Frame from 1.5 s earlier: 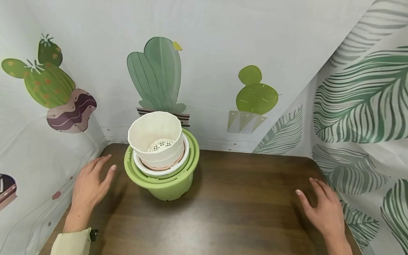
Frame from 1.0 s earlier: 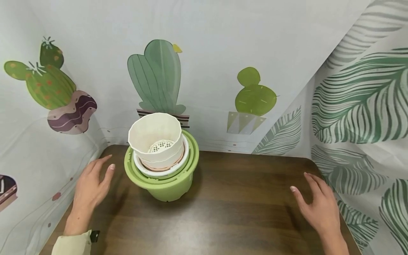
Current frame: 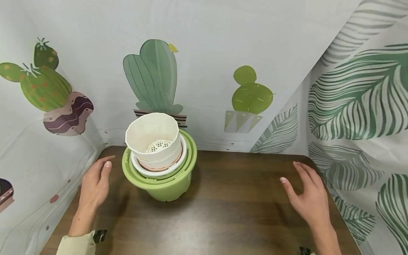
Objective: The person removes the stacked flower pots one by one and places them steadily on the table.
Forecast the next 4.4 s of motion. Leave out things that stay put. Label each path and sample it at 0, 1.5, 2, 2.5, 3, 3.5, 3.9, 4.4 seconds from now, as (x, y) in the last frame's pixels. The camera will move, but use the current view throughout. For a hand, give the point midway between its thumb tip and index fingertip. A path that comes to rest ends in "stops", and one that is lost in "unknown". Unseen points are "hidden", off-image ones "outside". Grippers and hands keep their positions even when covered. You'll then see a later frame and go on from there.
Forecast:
left hand: (110, 159) (126, 156) stops
right hand: (290, 171) (266, 166) (252, 162) (235, 159) (223, 156) (214, 153) (204, 152) (195, 150)

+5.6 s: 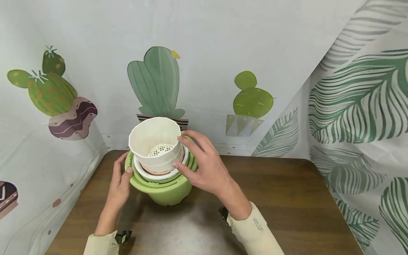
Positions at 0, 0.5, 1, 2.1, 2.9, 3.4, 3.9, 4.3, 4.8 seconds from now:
white faceted plastic flower pot: (156, 142) (156, 142) (156, 142) (155, 141) (154, 137) (154, 133) (154, 131) (157, 128) (160, 126)
right hand: (176, 152) (169, 154) (166, 155) (167, 155) (166, 152) (167, 150) (168, 148) (172, 146) (175, 146)

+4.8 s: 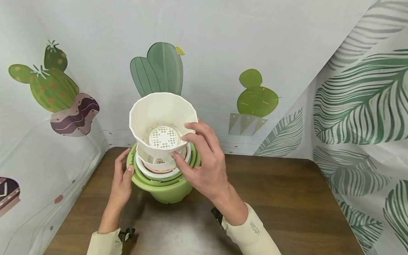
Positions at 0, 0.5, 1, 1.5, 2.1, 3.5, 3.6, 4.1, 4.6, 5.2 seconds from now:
white faceted plastic flower pot: (163, 124) (171, 123) (178, 123) (188, 123) (197, 123) (216, 129) (217, 130) (221, 134) (223, 138) (223, 144)
right hand: (179, 145) (185, 147) (193, 146) (201, 145) (209, 146) (225, 149) (226, 150) (229, 153) (230, 157) (228, 162)

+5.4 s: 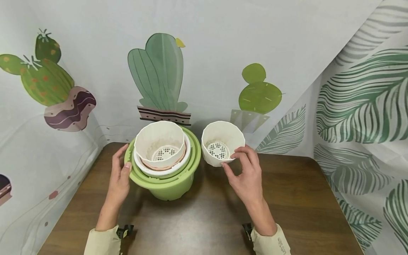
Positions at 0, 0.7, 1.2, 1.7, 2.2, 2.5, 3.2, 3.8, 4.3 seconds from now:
white faceted plastic flower pot: (222, 144) (222, 149) (222, 152) stops
right hand: (229, 161) (228, 165) (228, 167) (228, 169) (227, 170) (226, 170) (226, 169) stops

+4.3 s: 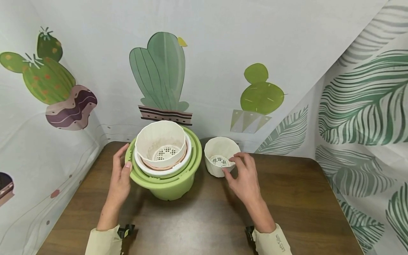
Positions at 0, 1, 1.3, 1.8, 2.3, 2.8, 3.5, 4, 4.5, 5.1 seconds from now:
right hand: (228, 166) (222, 161) (219, 161) (212, 160) (205, 161) (199, 160) (190, 159) (183, 157) (177, 157) (172, 157)

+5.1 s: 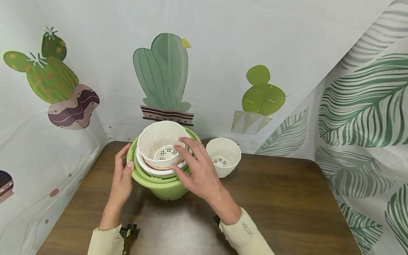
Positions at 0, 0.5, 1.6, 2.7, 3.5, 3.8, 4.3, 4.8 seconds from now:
white faceted plastic flower pot: (164, 145) (164, 144) (163, 144) (164, 140) (165, 137) (166, 135) (170, 134) (177, 135)
right hand: (174, 157) (172, 159) (173, 160) (175, 156) (177, 155) (178, 156) (182, 157) (191, 159)

